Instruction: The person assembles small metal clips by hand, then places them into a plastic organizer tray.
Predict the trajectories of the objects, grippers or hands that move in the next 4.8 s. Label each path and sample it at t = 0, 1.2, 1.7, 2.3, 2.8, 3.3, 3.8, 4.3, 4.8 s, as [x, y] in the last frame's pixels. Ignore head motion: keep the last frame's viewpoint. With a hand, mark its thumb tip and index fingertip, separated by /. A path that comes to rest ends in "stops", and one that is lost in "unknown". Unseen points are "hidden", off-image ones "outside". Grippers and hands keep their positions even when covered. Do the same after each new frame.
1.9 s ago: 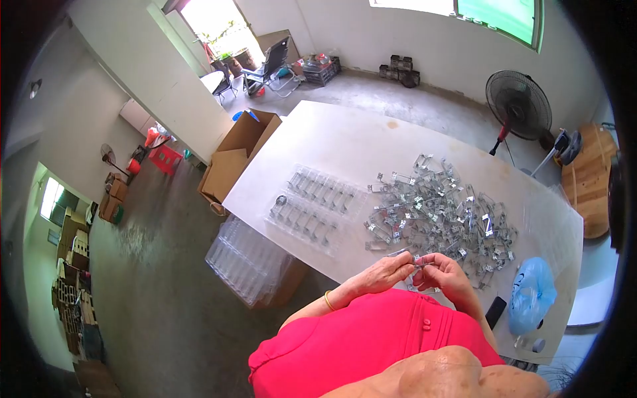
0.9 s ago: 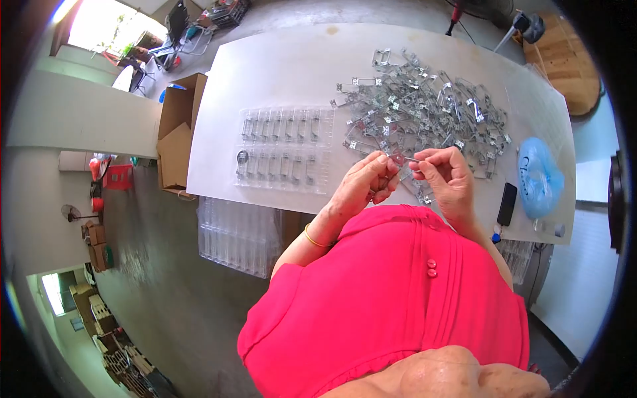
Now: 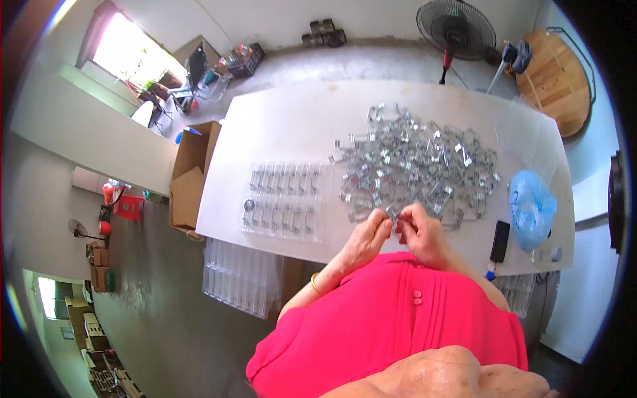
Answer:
silver metal clip: [390, 214] [414, 205] [382, 220] [375, 209] [379, 217] [399, 222] [398, 213] [394, 219] [375, 225]
thin metal pin tool: [397, 217] [431, 197] [405, 201] [381, 206] [384, 215] [408, 217] [418, 215] [405, 215] [383, 220]
left hand: [389, 221]/[387, 226] [416, 215]/[417, 187] [367, 196]/[400, 201] [362, 209]/[380, 213] [376, 220]/[378, 216] [403, 230]/[400, 229] [385, 212]/[408, 226] [380, 218]/[399, 228] [367, 227]/[372, 226]
right hand: [403, 223]/[405, 218] [435, 202]/[436, 201] [414, 207]/[410, 206] [388, 211]/[388, 210] [391, 214]/[389, 207] [415, 214]/[419, 221] [428, 209]/[429, 215] [412, 221]/[413, 219] [392, 222]/[387, 219]

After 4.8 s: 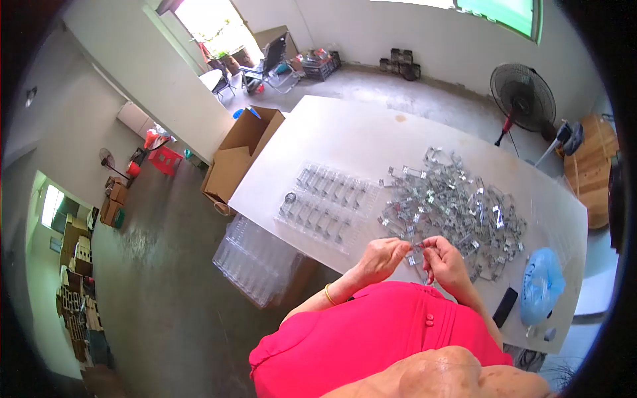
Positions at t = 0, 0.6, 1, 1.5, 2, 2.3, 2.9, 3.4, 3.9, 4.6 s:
silver metal clip: [412, 248] [407, 249] [404, 234] [417, 246] [435, 256] [444, 254] [428, 252] [408, 238] [404, 236] [394, 253]
thin metal pin tool: [420, 246] [414, 246] [433, 238] [432, 248] [447, 254] [453, 252] [437, 255] [427, 231] [426, 229] [405, 238]
left hand: [406, 248]/[409, 249] [400, 253]/[399, 255] [392, 226]/[409, 247] [408, 241]/[419, 254] [426, 248]/[434, 258] [445, 259]/[444, 257] [423, 247]/[421, 247] [414, 244]/[414, 249] [388, 227]/[395, 230] [380, 253]/[382, 255]
right hand: [428, 250]/[424, 247] [419, 243]/[418, 248] [449, 235]/[448, 236] [438, 249]/[442, 250] [449, 255]/[455, 255] [461, 254]/[464, 257] [444, 252]/[442, 255] [430, 237]/[430, 234] [423, 235]/[425, 229] [410, 246]/[410, 241]

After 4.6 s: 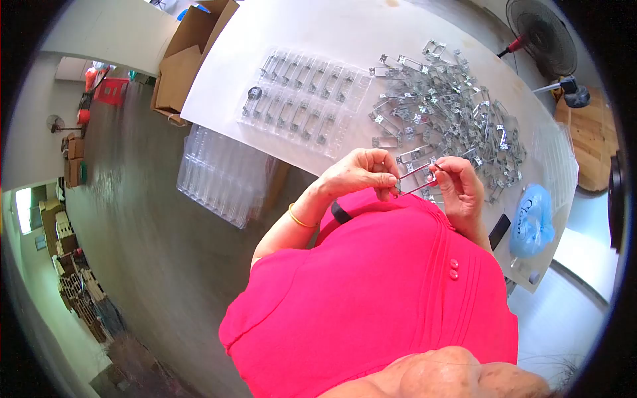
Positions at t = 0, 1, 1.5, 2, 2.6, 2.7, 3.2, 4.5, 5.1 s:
silver metal clip: [415, 179] [338, 130] [339, 127] [339, 129] [342, 127] [343, 125] [341, 133] stops
thin metal pin tool: [434, 164] [439, 176] [430, 172] [424, 173] [431, 175] [434, 177] [460, 194] [462, 171] [437, 162]
left hand: [396, 179]/[397, 179] [338, 142]/[337, 142] [338, 139]/[337, 140] [338, 140]/[337, 141] [340, 137]/[339, 138] [348, 137]/[347, 138] [388, 156]/[385, 153] [423, 178]/[421, 182] [419, 164]/[419, 170]
right hand: [440, 175]/[441, 169] [444, 183]/[445, 181] [438, 180]/[438, 178] [430, 180]/[431, 178] [436, 185]/[436, 182] [439, 186]/[439, 184] [463, 202]/[464, 198] [466, 175]/[468, 174] [444, 168]/[447, 165]

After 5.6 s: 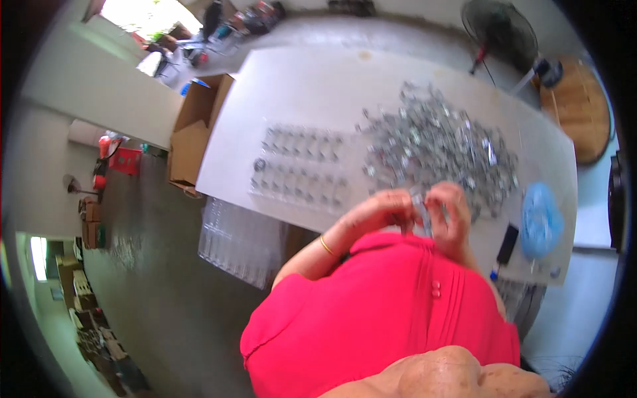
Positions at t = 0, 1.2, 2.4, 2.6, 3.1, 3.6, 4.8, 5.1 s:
silver metal clip: [418, 203] [442, 210] [384, 201] [391, 199] [418, 211] [437, 227] [411, 210] [409, 215]
thin metal pin tool: [426, 196] [454, 206] [414, 202] [412, 201] [428, 207] [444, 219] [433, 208] [420, 211]
left hand: [408, 198]/[408, 212] [438, 223]/[438, 224] [375, 202]/[381, 208] [378, 199]/[384, 208] [406, 213]/[408, 221] [426, 238]/[428, 239] [399, 208]/[404, 215] [400, 213]/[403, 221]
right hand: [435, 200]/[436, 196] [459, 217]/[458, 206] [421, 205]/[420, 204] [419, 210]/[418, 207] [435, 214]/[435, 212] [452, 218]/[445, 222] [444, 215]/[446, 214] [427, 215]/[432, 214]

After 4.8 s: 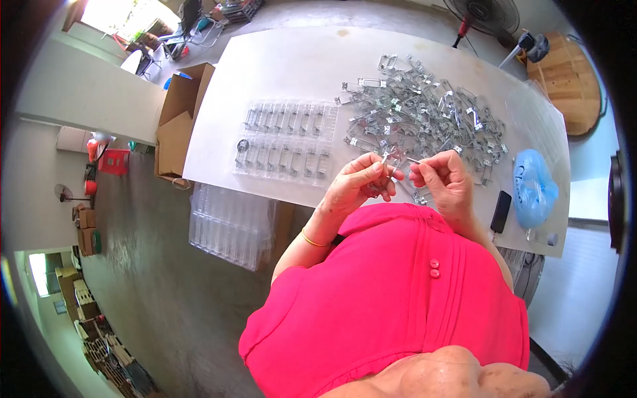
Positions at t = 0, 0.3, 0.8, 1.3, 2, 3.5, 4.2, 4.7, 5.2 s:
silver metal clip: [390, 164] [388, 169] [389, 167] [424, 172] [438, 173] [393, 150] [405, 169] [417, 173] [434, 171]
thin metal pin tool: [413, 160] [400, 164] [399, 166] [419, 166] [444, 165] [405, 147] [413, 161] [463, 144] [450, 159]
left hand: [378, 162]/[383, 170] [378, 166]/[383, 176] [380, 173]/[383, 171] [423, 184]/[430, 152] [449, 185]/[451, 153] [377, 152]/[382, 164] [399, 181]/[396, 181] [408, 171]/[411, 181] [420, 172]/[426, 183]
right hand: [426, 167]/[428, 165] [408, 169]/[413, 167] [405, 169]/[403, 174] [423, 164]/[415, 159] [456, 160]/[453, 162] [415, 155]/[414, 153] [417, 163]/[412, 161] [456, 149]/[457, 147] [457, 166]/[461, 159]

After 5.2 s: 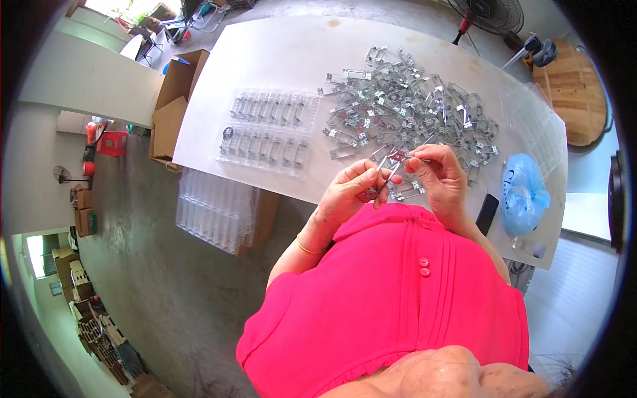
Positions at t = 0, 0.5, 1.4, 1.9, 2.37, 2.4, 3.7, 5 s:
silver metal clip: [388, 169] [373, 161] [348, 157] [360, 157] [369, 145] [370, 145] [362, 167] [294, 114]
thin metal pin tool: [408, 157] [394, 153] [358, 146] [368, 149] [390, 137] [390, 138] [374, 146] [369, 140]
left hand: [372, 169]/[378, 181] [355, 165]/[361, 178] [335, 162]/[344, 166] [348, 175]/[352, 176] [353, 145]/[356, 161] [354, 145]/[358, 161] [363, 170]/[364, 168] [302, 125]/[300, 126]
right hand: [416, 165]/[420, 158] [403, 159]/[406, 158] [367, 148]/[352, 146] [379, 146]/[371, 152] [404, 142]/[406, 140] [402, 144]/[405, 142] [378, 154]/[374, 153] [373, 149]/[372, 150]

